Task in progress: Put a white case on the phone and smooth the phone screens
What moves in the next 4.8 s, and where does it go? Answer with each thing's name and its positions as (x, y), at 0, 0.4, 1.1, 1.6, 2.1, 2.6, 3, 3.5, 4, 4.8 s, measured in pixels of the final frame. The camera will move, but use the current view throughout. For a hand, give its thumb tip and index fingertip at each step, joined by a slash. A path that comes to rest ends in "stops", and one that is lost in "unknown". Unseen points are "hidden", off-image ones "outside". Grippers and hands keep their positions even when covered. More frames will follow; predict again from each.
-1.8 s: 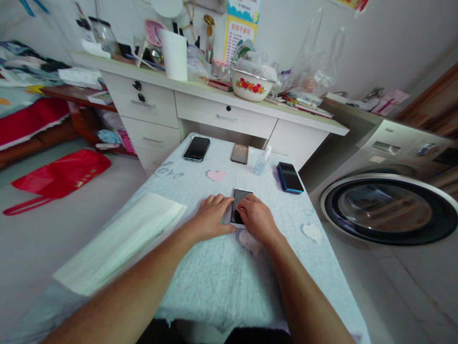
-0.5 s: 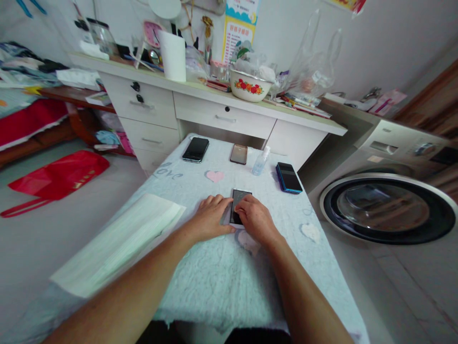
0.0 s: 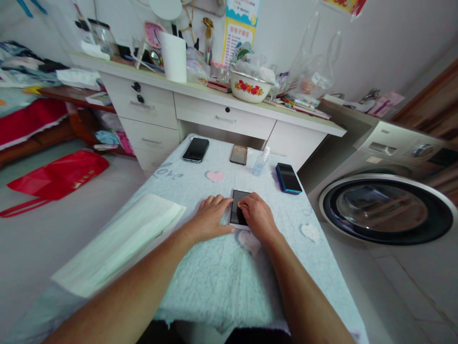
small orange wipe: (240, 205) (235, 208) (233, 210) (232, 211) (237, 205) (237, 204) (230, 208) (231, 206) (237, 203) (235, 204)
right hand: (243, 205)/(239, 206) (238, 209)/(235, 210) (239, 211)/(233, 211) (234, 212)/(229, 214) (240, 206)/(235, 207) (239, 205)/(235, 207) (231, 212)/(227, 214) (233, 208)/(230, 209) (240, 204)/(235, 205) (238, 206)/(233, 207)

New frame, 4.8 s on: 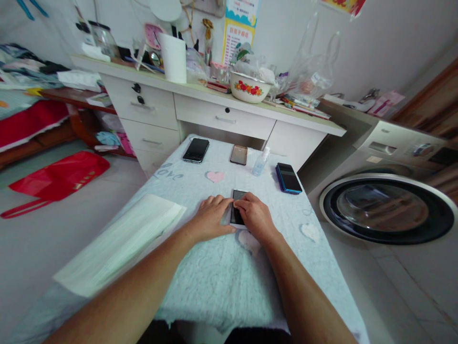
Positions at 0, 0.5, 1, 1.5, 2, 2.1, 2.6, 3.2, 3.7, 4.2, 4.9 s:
small orange wipe: (235, 204) (243, 202) (244, 201) (242, 203) (238, 208) (237, 209) (241, 205) (243, 200) (236, 209) (235, 209) (247, 204)
right hand: (238, 206)/(233, 207) (244, 201)/(241, 202) (245, 201)/(241, 202) (243, 202)/(239, 204) (240, 209)/(235, 212) (240, 210)/(235, 214) (244, 206)/(239, 207) (245, 201)/(240, 203) (238, 209)/(233, 213) (238, 210)/(232, 213) (249, 204)/(245, 206)

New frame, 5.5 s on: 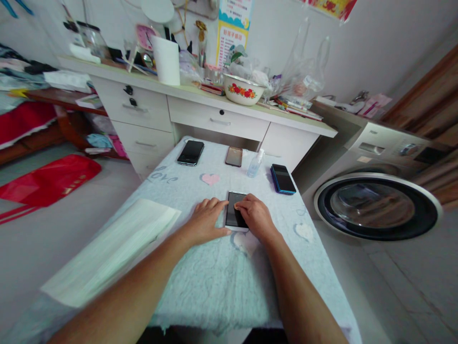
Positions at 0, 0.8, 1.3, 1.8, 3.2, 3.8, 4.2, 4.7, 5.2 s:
white-framed smartphone: (237, 211) (237, 211) (236, 210) (237, 211) (237, 211) (237, 211) (237, 211) (248, 211) (282, 214)
small orange wipe: (237, 206) (243, 217) (233, 224) (237, 209) (237, 221) (251, 219) (245, 223) (267, 246) (305, 249)
left hand: (228, 231)/(230, 205) (228, 231)/(229, 205) (228, 231)/(229, 205) (228, 231)/(229, 204) (229, 231)/(229, 205) (227, 231)/(227, 212) (228, 230)/(229, 212) (239, 231)/(240, 213) (275, 233)/(276, 220)
right hand: (239, 207)/(234, 208) (246, 216)/(242, 221) (234, 227)/(230, 231) (239, 209)/(234, 211) (240, 224)/(233, 225) (254, 218)/(251, 220) (247, 222)/(245, 225) (262, 216)/(259, 221) (298, 221)/(293, 222)

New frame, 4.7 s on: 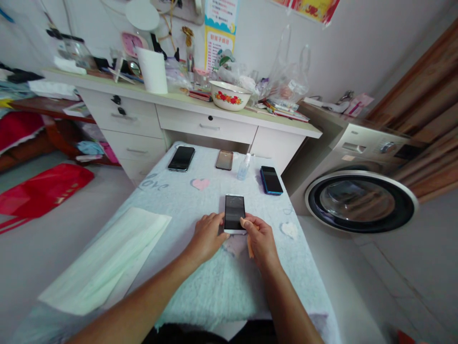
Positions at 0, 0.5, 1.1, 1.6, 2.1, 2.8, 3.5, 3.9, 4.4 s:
white-framed smartphone: (235, 214) (267, 215) (279, 214) stops
black smartphone: (181, 158) (181, 158) (181, 158) (181, 158) (181, 158) (181, 158) (181, 157) (181, 158) (186, 168)
small orange wipe: (250, 247) (285, 248) (297, 241) (294, 241) (295, 221) (226, 205) (225, 208) stops
left hand: (226, 234)/(228, 217) (261, 234)/(261, 221) (276, 229)/(272, 221) (277, 231)/(272, 220) (275, 237)/(271, 224) (206, 209)/(203, 196) (189, 168)/(170, 164) (188, 167)/(172, 164) (196, 179)/(176, 172)
right hand: (246, 220)/(243, 224) (279, 222)/(276, 223) (289, 218)/(286, 220) (288, 218)/(285, 221) (295, 216)/(293, 216) (227, 206)/(225, 207) stops

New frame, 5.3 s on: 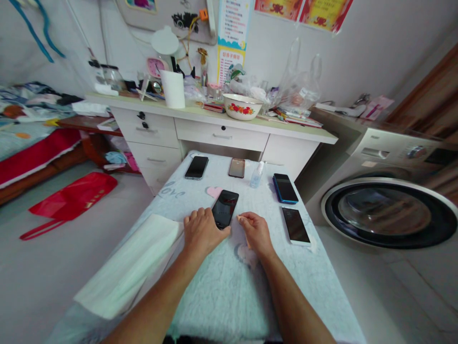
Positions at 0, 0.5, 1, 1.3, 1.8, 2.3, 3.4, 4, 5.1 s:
black smartphone: (223, 209) (228, 224) (230, 235) stops
long white paper towel: (129, 266) (129, 266) (129, 266) (129, 266) (144, 256) (141, 258) (134, 252) (126, 247) (120, 245)
small orange wipe: (240, 218) (241, 223) (242, 232) (244, 229) (237, 230) (232, 236) stops
left hand: (228, 226)/(212, 217) (234, 246)/(220, 234) (238, 264)/(223, 249) (214, 258)/(211, 247) (163, 258)/(153, 235) (159, 252)/(151, 237) (140, 244)/(149, 226) (138, 235)/(143, 220) (130, 234)/(133, 217)
right hand: (241, 217)/(237, 220) (242, 223)/(241, 227) (245, 230)/(243, 233) (246, 227)/(244, 230) (241, 230)/(235, 230) (236, 237)/(229, 237) stops

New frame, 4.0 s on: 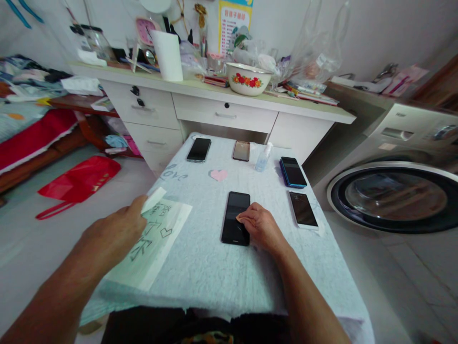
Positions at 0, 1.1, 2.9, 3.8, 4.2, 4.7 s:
long white paper towel: (129, 227) (123, 225) hidden hidden (141, 240) (142, 245)
left hand: (141, 216)/(146, 202) (133, 215)/(135, 199) unknown

